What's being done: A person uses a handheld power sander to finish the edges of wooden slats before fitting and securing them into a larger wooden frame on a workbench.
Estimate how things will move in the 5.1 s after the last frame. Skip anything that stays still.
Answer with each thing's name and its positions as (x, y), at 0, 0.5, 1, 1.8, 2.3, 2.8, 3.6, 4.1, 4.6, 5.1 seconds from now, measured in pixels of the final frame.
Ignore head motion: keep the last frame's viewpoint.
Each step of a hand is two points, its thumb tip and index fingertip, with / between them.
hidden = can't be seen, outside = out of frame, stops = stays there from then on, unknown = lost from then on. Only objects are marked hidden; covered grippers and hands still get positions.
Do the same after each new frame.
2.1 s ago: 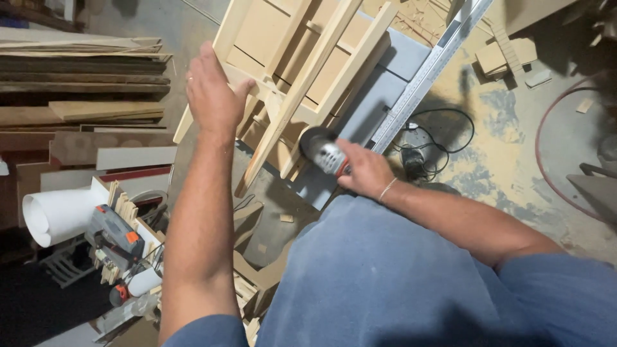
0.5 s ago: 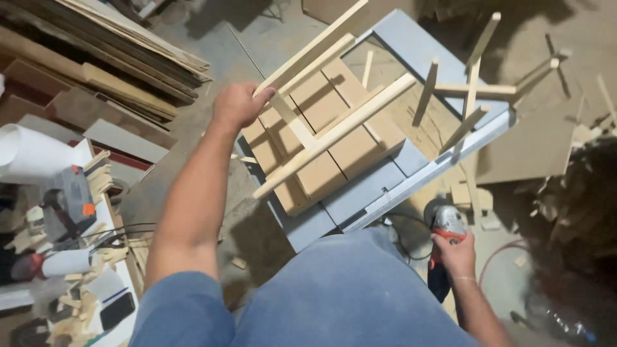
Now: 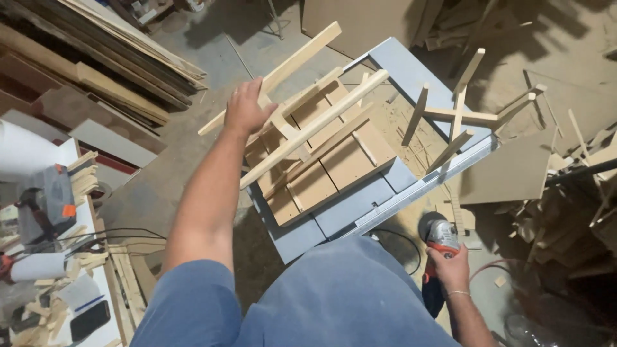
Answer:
orange and silver angle grinder sander: (441, 250) (448, 241) (449, 244) (340, 181) (367, 149) (383, 143) (447, 119) (395, 216) (381, 218) (347, 218)
four-legged wooden cross frame: (289, 130) (285, 131) (280, 135) (279, 138) (277, 137) (278, 134) (282, 140) (281, 140) (280, 129) (282, 131)
left hand: (276, 103)/(260, 78) (306, 146)/(292, 137) (294, 142)/(275, 138) (262, 176)/(253, 174) (259, 178)/(250, 176) (257, 178)/(248, 176) (259, 177)/(250, 178) (291, 147)/(277, 141) (276, 110)/(257, 100) (277, 109)/(269, 115)
right hand: (428, 249)/(450, 244) (443, 231)/(447, 230) (452, 232)/(447, 235) (333, 205)/(347, 165) (350, 170)/(371, 132) (363, 162)/(387, 127) (421, 133)/(452, 107) (377, 227)/(399, 208) (371, 233)/(386, 208) (344, 236)/(351, 201)

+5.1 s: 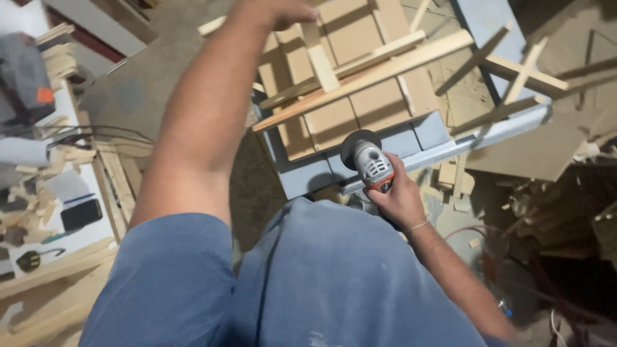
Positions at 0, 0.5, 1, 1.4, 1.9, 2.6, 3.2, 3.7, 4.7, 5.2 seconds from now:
orange and silver angle grinder sander: (376, 173) (286, 170) (301, 158) (365, 131) (462, 104) (456, 118) (292, 172) (289, 159) (462, 102) (448, 121)
four-legged wooden cross frame: (317, 50) (319, 62) (322, 63) (322, 62) (320, 61) (314, 72) (316, 64) (316, 59) stops
left hand: (319, 17)/(306, 23) (332, 29)/(310, 20) (338, 28)/(316, 14) (336, 28)/(313, 20) (333, 33)/(310, 23) (330, 32)/(313, 23) (332, 21)/(322, 20) (331, 16)/(315, 18) (327, 25)/(304, 15) (320, 24)/(299, 11)
right hand: (368, 192)/(383, 155) (304, 191)/(289, 147) (310, 179)/(305, 133) (363, 158)/(377, 111) (446, 125)/(475, 81) (433, 140)/(479, 95) (297, 196)/(299, 148) (296, 185)/(296, 136) (452, 129)/(478, 81) (433, 147)/(459, 98)

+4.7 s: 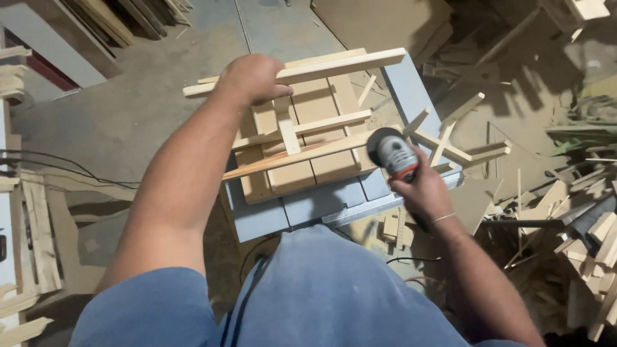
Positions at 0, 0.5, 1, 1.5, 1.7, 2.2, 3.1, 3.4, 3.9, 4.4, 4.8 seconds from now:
orange and silver angle grinder sander: (399, 164) (389, 178) (228, 200) (272, 187) (310, 176) (428, 148) (228, 214) (241, 201) (326, 180) (445, 149) (423, 223)
four-legged wooden cross frame: (283, 116) (279, 116) (273, 113) (272, 108) (274, 107) (278, 108) (275, 124) (273, 121) (278, 116) (278, 115) (273, 99)
left hand: (293, 92)/(274, 82) (287, 90)/(270, 77) (285, 91)/(271, 78) (279, 84)/(264, 78) (281, 83)/(264, 74) (284, 87)/(268, 63) (285, 98)/(270, 83) (282, 93)/(266, 81) (281, 89)/(263, 76) (284, 90)/(264, 80) (266, 66)/(252, 52)
right hand: (392, 185)/(410, 149) (378, 198)/(396, 160) (243, 223)/(236, 179) (276, 211)/(283, 167) (310, 200)/(320, 159) (415, 166)/(442, 134) (244, 236)/(234, 193) (253, 227)/(251, 181) (327, 201)/(335, 163) (430, 164)/(456, 138) (411, 228)/(427, 211)

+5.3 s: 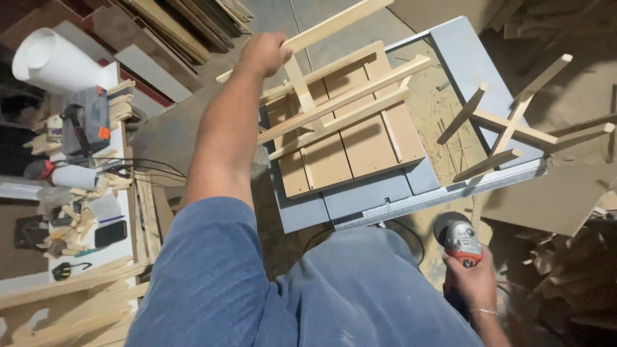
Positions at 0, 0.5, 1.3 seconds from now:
orange and silver angle grinder sander: (464, 253) (408, 227) (347, 219)
four-legged wooden cross frame: (305, 96) (311, 123) (313, 122)
left hand: (289, 50)/(284, 56) (311, 95)/(307, 90) (321, 145)/(324, 136)
right hand: (445, 256)/(474, 247) (392, 241)/(422, 212) (335, 231)/(360, 208)

